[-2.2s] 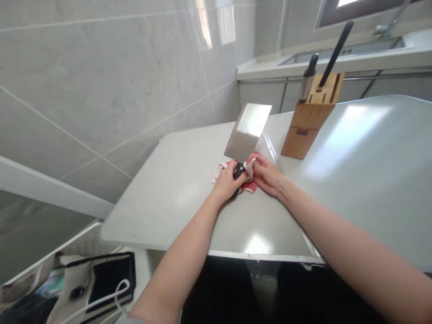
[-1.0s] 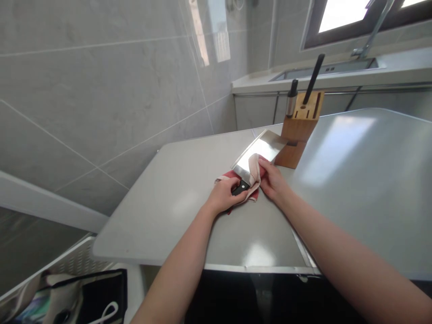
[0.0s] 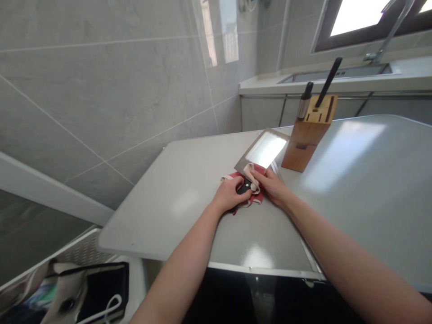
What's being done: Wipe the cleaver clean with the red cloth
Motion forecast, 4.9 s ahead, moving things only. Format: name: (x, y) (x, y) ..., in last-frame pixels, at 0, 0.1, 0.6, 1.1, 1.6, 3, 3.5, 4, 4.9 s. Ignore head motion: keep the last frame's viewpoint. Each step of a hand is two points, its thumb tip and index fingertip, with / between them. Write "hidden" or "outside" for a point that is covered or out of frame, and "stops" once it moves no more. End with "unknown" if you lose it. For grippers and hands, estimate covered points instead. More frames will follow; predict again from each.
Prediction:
right hand: (251, 171)/(249, 171) (249, 173)/(246, 173) (246, 174)/(243, 178) (246, 177)/(247, 182) (245, 176)/(244, 179) (244, 176)/(244, 180) (244, 175)/(243, 179) (245, 175)/(244, 182) (246, 174)/(242, 178)

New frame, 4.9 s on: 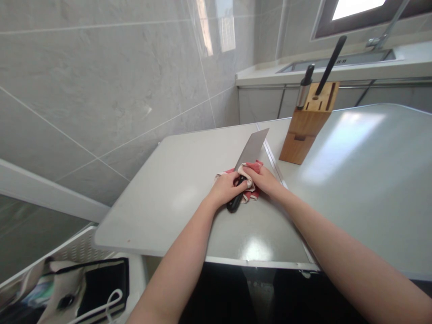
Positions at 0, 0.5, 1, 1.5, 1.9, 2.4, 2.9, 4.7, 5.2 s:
right hand: (243, 167)/(239, 171) (241, 168)/(239, 174) (241, 168)/(239, 173) (240, 168)/(239, 172) (240, 168)/(239, 173) (238, 171)/(239, 177) (239, 170)/(238, 174) (237, 173)/(238, 178) (236, 174)/(239, 180)

